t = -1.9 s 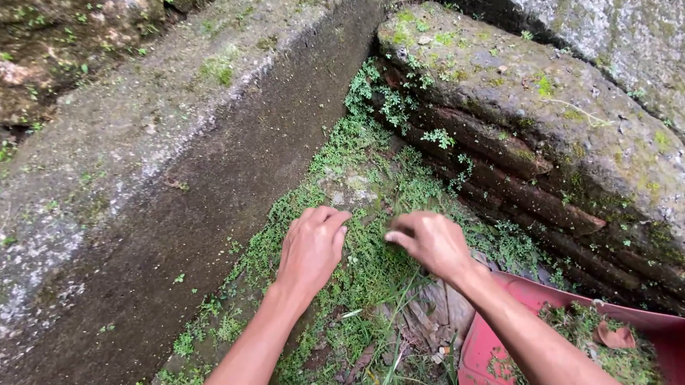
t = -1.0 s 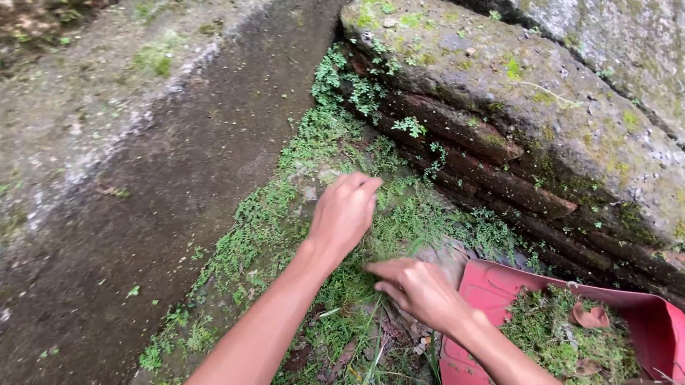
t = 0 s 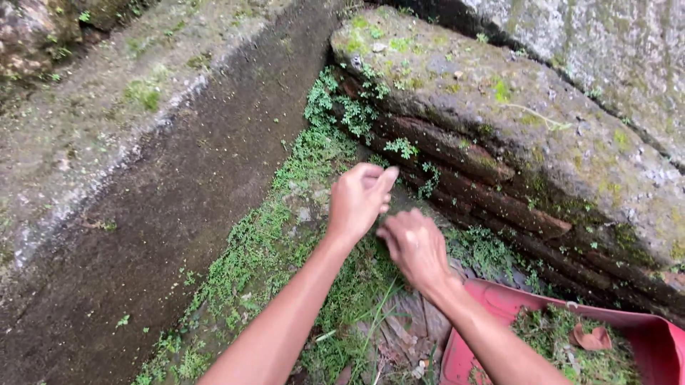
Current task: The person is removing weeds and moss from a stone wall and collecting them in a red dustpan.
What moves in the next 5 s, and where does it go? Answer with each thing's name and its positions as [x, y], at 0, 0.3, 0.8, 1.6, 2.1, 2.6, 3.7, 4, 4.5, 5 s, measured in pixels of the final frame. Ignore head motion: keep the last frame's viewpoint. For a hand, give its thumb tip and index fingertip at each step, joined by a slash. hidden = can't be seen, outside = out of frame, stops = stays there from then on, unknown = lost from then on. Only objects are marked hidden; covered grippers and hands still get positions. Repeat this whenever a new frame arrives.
small-leaved weed tuft: [358, 118] [358, 118] [358, 118] [358, 118] [358, 118] [358, 118] [358, 118] [359, 131] hidden hidden
left hand: [393, 172]/[386, 176] [391, 144]/[390, 140] [419, 210]/[408, 206] [439, 197]/[439, 207] [431, 188]/[429, 196] [418, 174]/[417, 176] [358, 157]/[360, 161] [358, 115]/[347, 118] [365, 132]/[352, 124] [362, 131]/[352, 134]
right hand: [389, 229]/[392, 229] [426, 228]/[428, 210] [459, 227]/[457, 207] [523, 257]/[517, 235] [517, 260]/[508, 233] [508, 264]/[496, 238] [418, 173]/[423, 113] [416, 165]/[425, 100] [420, 159]/[424, 99] [419, 160]/[423, 99]

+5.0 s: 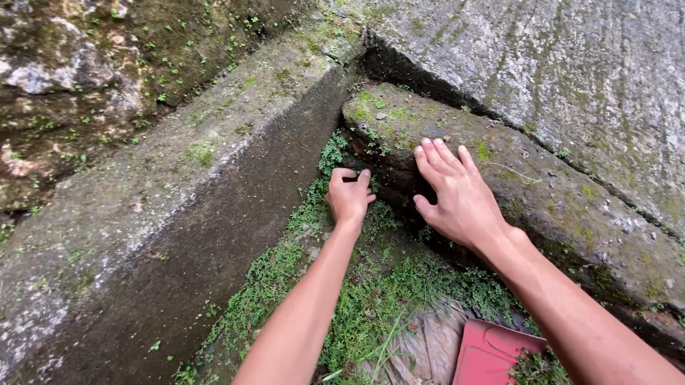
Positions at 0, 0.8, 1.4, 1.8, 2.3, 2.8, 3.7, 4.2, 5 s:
leafy green weed clump: [332, 151] [332, 151] [332, 151] [336, 141] [341, 164] [353, 197] hidden hidden hidden
left hand: [365, 171]/[356, 173] [375, 186]/[373, 186] [362, 183]/[359, 181] [330, 143]/[340, 156] [332, 176]/[324, 168] [337, 190]/[345, 193] [372, 153]/[368, 143] [375, 169]/[375, 170] [383, 150]/[384, 146]

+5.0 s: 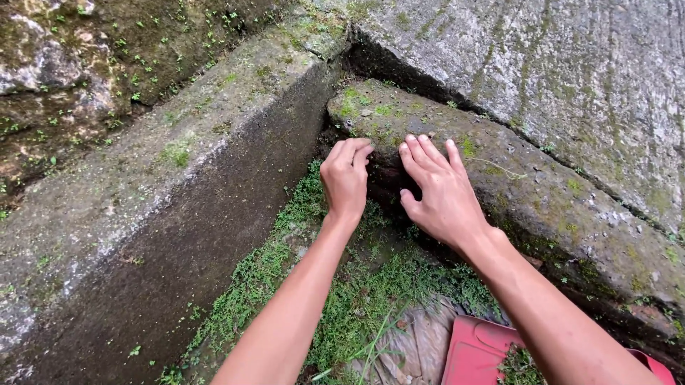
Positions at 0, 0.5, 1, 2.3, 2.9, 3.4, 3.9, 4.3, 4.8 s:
left hand: [367, 146]/[369, 142] [353, 129]/[349, 126] [341, 169]/[328, 144] [366, 214]/[369, 190] [304, 282]/[317, 269] [342, 264]/[337, 234] [333, 199]/[349, 195] [320, 265]/[356, 256] [343, 206]/[347, 197]
right hand: [406, 195]/[405, 143] [406, 193]/[406, 142] [405, 196]/[406, 144] [406, 196]/[406, 141] [351, 242]/[346, 215] [364, 281]/[361, 270] [412, 306]/[406, 292] [367, 227]/[371, 199] [380, 242]/[372, 242]

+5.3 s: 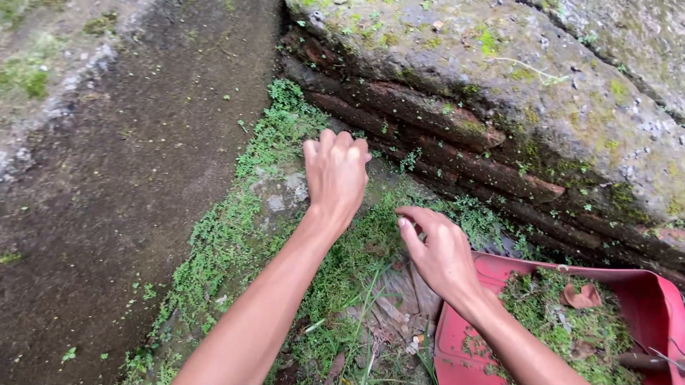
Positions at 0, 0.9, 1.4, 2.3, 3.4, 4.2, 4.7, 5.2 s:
left hand: [360, 152]/[362, 148] [359, 205]/[370, 201] [307, 206]/[316, 198] [348, 211]/[346, 210] [302, 202]/[307, 190] [333, 193]/[331, 160] [305, 225]/[313, 216] [290, 225]/[294, 215]
right hand: [403, 223]/[403, 210] [420, 216]/[415, 202] [364, 156]/[366, 150] [377, 225]/[377, 190] [357, 170]/[358, 143] [367, 287]/[389, 277] [380, 175]/[373, 169] [380, 254]/[382, 247]

